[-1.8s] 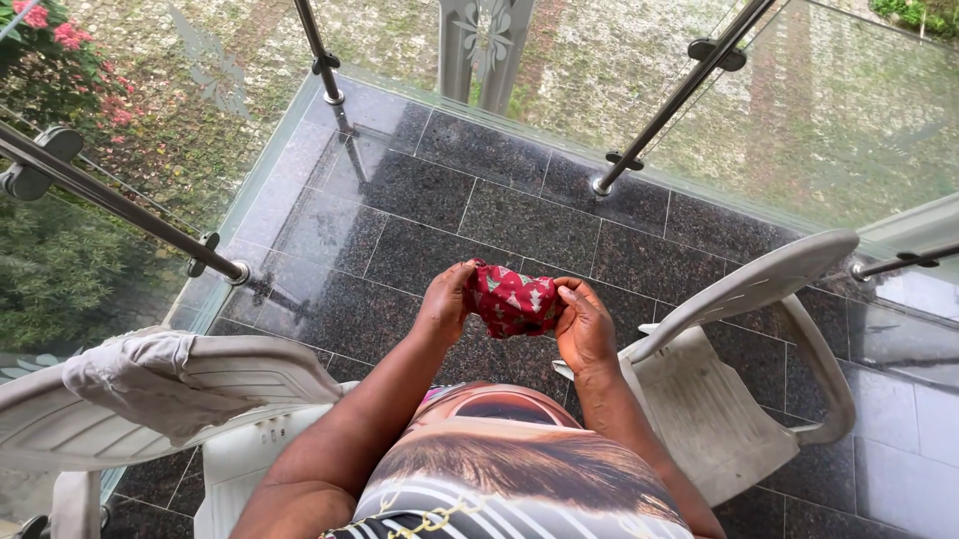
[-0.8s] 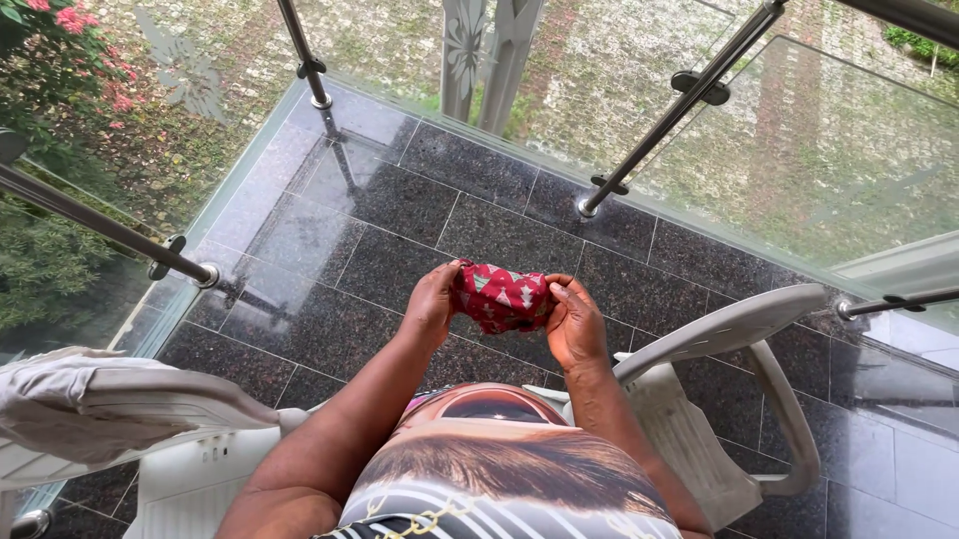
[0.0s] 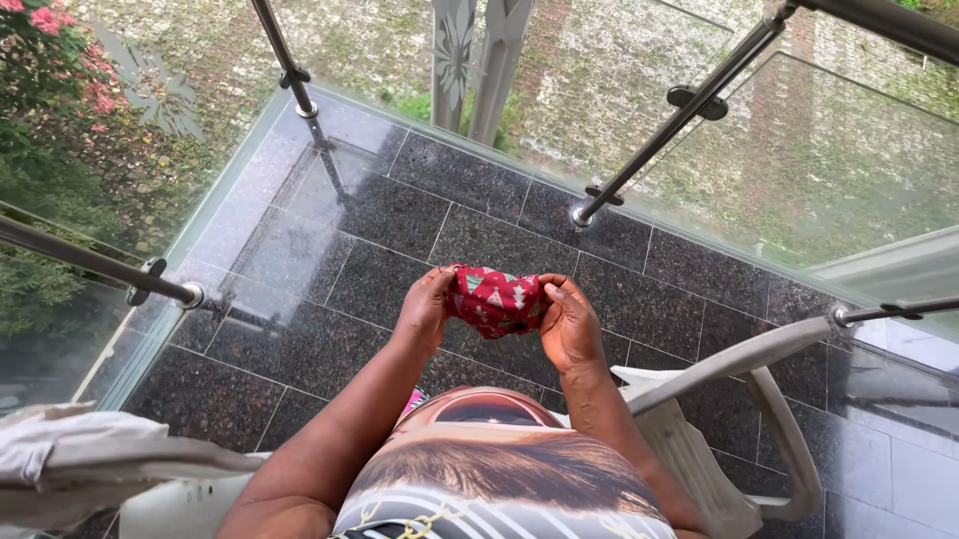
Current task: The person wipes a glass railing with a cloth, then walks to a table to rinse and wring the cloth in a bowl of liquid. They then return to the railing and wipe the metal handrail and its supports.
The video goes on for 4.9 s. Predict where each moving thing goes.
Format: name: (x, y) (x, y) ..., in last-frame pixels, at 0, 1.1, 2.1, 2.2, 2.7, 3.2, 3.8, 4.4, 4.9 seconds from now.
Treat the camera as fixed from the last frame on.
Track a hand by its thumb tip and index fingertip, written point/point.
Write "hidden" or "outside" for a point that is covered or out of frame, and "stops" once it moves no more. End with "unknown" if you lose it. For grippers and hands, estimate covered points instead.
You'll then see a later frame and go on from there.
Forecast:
red patterned cloth: (496, 301) (474, 182) (540, 119) (547, 101) (564, 69) (600, 44) (679, 13) (600, 6) (687, 33)
left hand: (450, 271)/(462, 271) (445, 141)/(454, 143) (508, 97)/(511, 85) (518, 90)/(524, 76) (547, 46)/(546, 47) (546, 23)/(545, 26) (544, 28)/(546, 33) (544, 28)/(547, 31) (536, 33)/(537, 38)
right hand: (553, 289)/(544, 279) (518, 186)/(505, 179) (566, 131)/(566, 119) (572, 117)/(573, 111) (590, 65)/(593, 60) (620, 36)/(628, 37) (669, 19)/(672, 13) (605, 5)/outside (687, 39)/(686, 30)

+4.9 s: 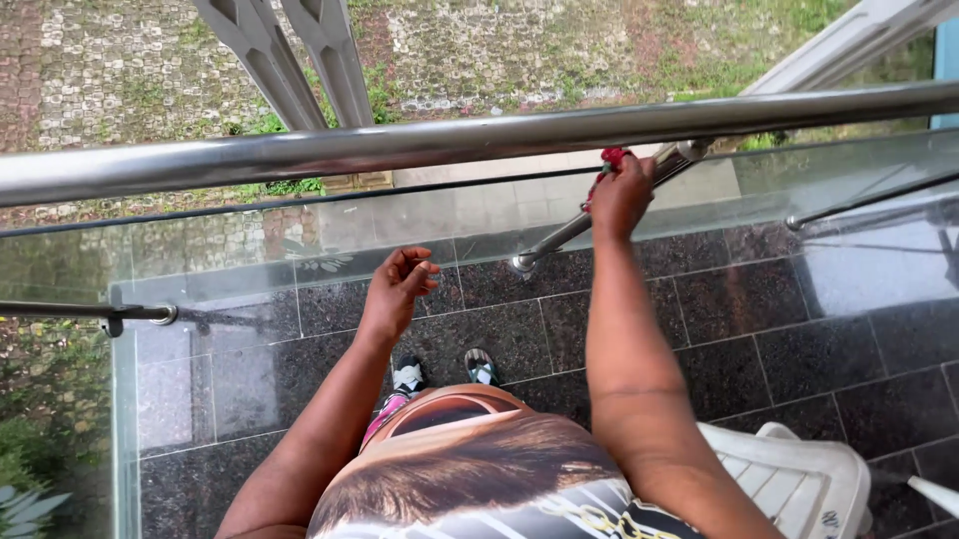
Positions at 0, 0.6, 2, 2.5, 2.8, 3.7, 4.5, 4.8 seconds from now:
red patterned cloth: (611, 159) (554, 155) (548, 186) (613, 146) (610, 141) (576, 158) (563, 182) (559, 200)
left hand: (425, 263)/(427, 255) (455, 270)/(456, 263) (464, 271)/(465, 265) (473, 274)/(474, 269) (474, 271)/(476, 265) (490, 270)/(492, 266) (536, 228)/(536, 218) (539, 218)/(538, 202)
right hand: (614, 166)/(607, 154) (569, 158)/(570, 143) (566, 191)/(559, 185) (622, 144)/(630, 132) (633, 128)/(638, 120) (599, 116)/(596, 110) (557, 195)/(552, 192) (560, 212)/(556, 202)

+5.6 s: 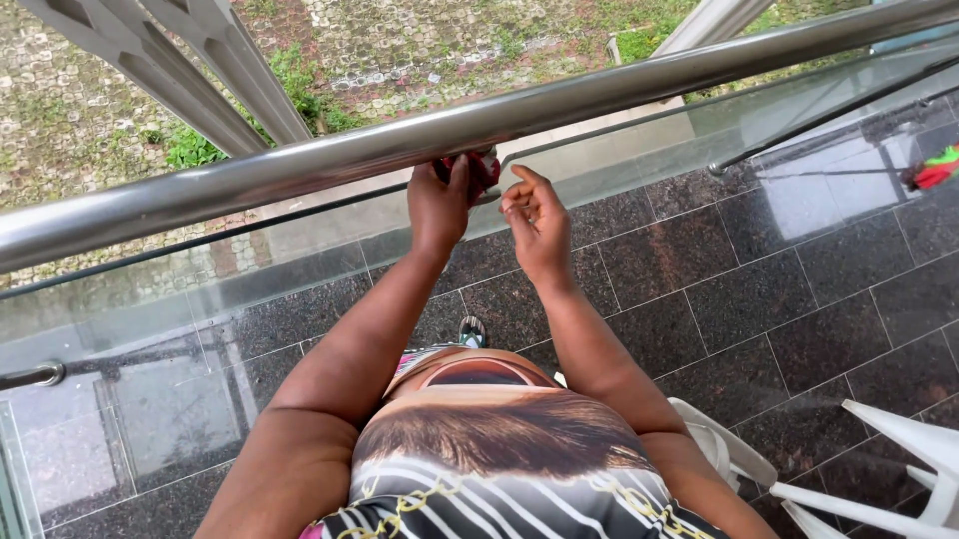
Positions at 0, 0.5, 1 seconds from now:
red patterned cloth: (478, 169) (441, 177) (464, 171)
left hand: (463, 157)/(457, 158) (449, 140)/(444, 140) (449, 156)/(446, 154)
right hand: (505, 202)/(511, 169) (512, 202)/(512, 182) (513, 208)/(512, 189)

